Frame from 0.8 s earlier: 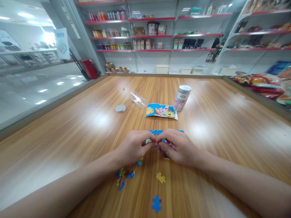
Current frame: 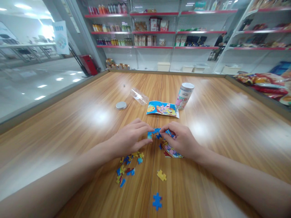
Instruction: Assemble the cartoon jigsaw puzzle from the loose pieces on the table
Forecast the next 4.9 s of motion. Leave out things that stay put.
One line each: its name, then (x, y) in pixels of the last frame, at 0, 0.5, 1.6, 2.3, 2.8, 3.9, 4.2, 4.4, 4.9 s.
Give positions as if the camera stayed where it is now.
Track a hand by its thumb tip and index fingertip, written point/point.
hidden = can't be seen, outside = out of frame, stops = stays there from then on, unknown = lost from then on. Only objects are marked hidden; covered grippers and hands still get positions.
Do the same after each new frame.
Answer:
left hand: (152, 140)/(156, 133) (149, 134)/(155, 129) (150, 140)/(152, 139) (151, 142)/(153, 137) (151, 143)/(153, 138) (151, 143)/(151, 139) (150, 143)/(150, 140) (150, 142)/(152, 136) (150, 142)/(152, 140)
right hand: (163, 134)/(162, 133) (161, 134)/(159, 132) (157, 135)/(155, 135) (158, 136)/(153, 138) (159, 138)/(153, 139) (165, 139)/(152, 130) (165, 141)/(151, 131) (165, 139)/(152, 129) (165, 138)/(152, 130)

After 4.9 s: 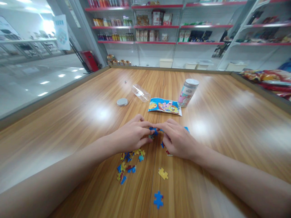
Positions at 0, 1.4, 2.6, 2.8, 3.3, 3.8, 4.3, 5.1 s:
left hand: (152, 140)/(153, 137) (134, 134)/(130, 136) (141, 136)/(150, 134) (143, 140)/(152, 137) (150, 138)/(151, 138) (151, 138)/(151, 138) (151, 138)/(151, 139) (145, 142)/(146, 140)
right hand: (167, 136)/(153, 127) (170, 134)/(162, 135) (168, 132)/(161, 133) (169, 128)/(165, 129) (169, 126)/(166, 126) (169, 128)/(165, 127) (170, 129)/(164, 124) (171, 129)/(164, 127)

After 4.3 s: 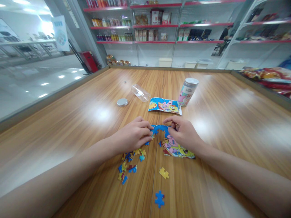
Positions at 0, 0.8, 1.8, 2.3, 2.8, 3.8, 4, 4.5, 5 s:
blue jigsaw piece: (147, 144) (147, 142) (153, 148) (155, 153) (156, 134) (158, 130) stops
left hand: (151, 138)/(151, 139) (146, 142)/(147, 140) (150, 146)/(155, 145) (152, 151)/(151, 151) (154, 135)/(154, 135) (151, 139)/(159, 133) (151, 139)/(158, 135) (152, 141)/(156, 136) (150, 141)/(156, 135)
right hand: (170, 128)/(164, 124) (171, 129)/(165, 127) (170, 129)/(164, 130) (169, 129)/(164, 130) (164, 137)/(158, 136) (163, 134)/(158, 132) (164, 134)/(158, 133) (164, 134)/(160, 134) (173, 133)/(161, 126)

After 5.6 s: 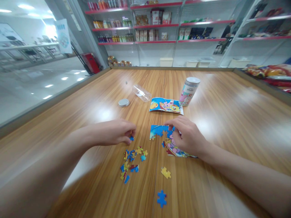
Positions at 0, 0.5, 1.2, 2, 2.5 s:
blue jigsaw piece: (132, 138) (146, 137) (164, 128) stops
left hand: (131, 140)/(130, 140) (143, 138)/(143, 139) (155, 140)/(162, 132) (157, 144)/(163, 132) (157, 145)/(163, 132)
right hand: (177, 131)/(166, 127) (171, 130)/(165, 128) (169, 128)/(167, 127) (168, 129)/(167, 130) (168, 131)/(167, 133)

